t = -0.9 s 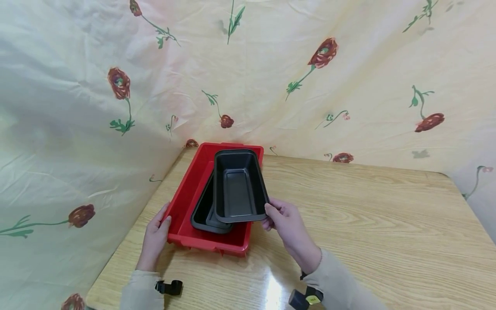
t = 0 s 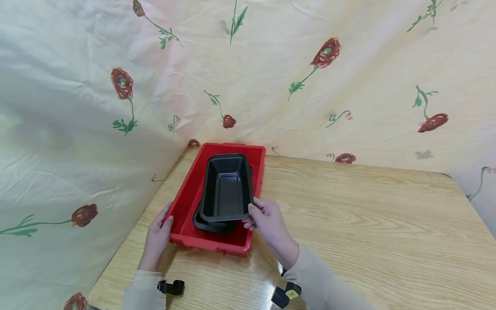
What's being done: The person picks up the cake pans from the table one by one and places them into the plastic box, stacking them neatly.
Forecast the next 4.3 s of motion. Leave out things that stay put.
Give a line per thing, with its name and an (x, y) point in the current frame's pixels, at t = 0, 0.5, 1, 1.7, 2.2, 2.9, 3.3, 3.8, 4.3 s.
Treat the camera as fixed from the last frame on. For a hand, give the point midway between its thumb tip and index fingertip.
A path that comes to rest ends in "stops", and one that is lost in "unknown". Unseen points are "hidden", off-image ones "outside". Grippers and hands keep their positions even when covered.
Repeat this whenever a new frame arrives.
right hand: (254, 202) (249, 203) (248, 203) (246, 205) (244, 213) (249, 214) (253, 215) (261, 219) (275, 221)

